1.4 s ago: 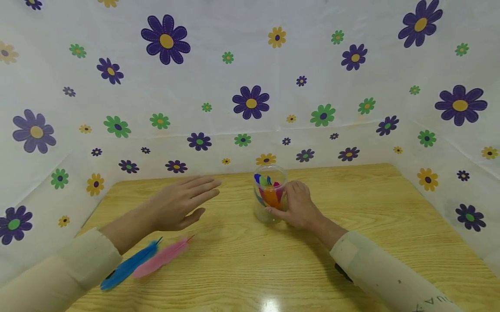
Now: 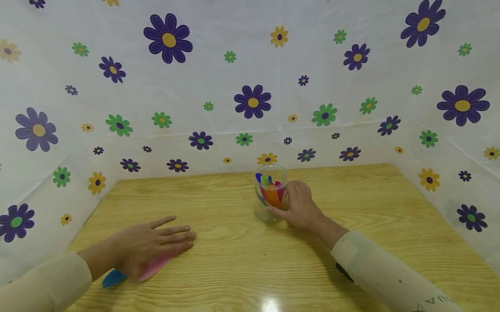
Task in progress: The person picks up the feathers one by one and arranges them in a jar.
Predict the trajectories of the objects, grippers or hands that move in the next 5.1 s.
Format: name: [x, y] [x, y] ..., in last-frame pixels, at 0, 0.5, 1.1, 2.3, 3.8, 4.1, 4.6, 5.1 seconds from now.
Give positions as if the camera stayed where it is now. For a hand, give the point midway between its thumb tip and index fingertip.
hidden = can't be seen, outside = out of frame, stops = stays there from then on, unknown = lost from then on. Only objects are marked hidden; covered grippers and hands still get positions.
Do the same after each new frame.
light pink feather: [159, 263] [167, 263] [175, 257] [197, 223] [217, 200] [220, 188] [243, 166] [261, 161]
left hand: [174, 251] [176, 252] [186, 249] [201, 210] [207, 173] [211, 160] [231, 138] [253, 136]

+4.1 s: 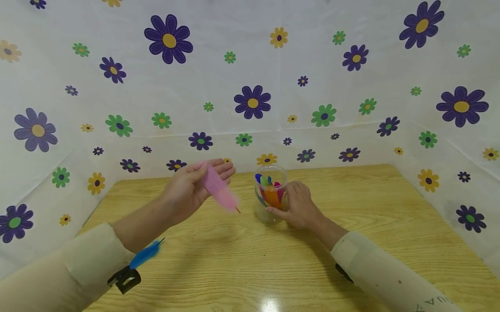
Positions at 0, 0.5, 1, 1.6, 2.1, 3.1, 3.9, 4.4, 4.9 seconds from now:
light pink feather: [220, 188] [242, 166] [260, 162] [268, 177] [275, 181] stops
left hand: [210, 160] [230, 138] [253, 136] [262, 157] [269, 174] [247, 158] [217, 185] [200, 199] [174, 211]

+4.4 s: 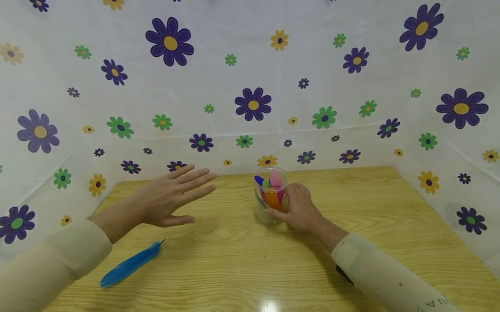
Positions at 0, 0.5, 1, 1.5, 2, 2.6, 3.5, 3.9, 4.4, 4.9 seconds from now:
turquoise blue feather: [132, 264] [132, 264] [132, 264] [132, 268] [153, 259] [146, 254] [174, 229] [178, 226] [193, 201] [211, 174]
left hand: [201, 201] [174, 212] [156, 230] [145, 259] [159, 254] [174, 238] [185, 196] [186, 191] [197, 168] [210, 142]

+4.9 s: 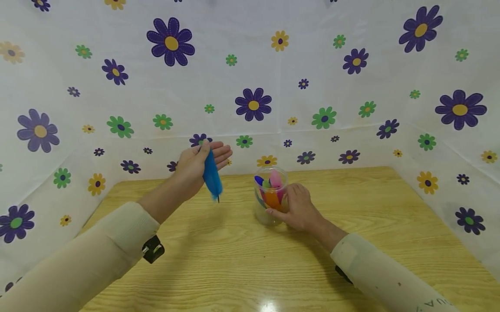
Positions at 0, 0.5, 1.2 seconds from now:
turquoise blue feather: [212, 173] [239, 152] [266, 175]
left hand: [211, 141] [231, 120] [263, 146]

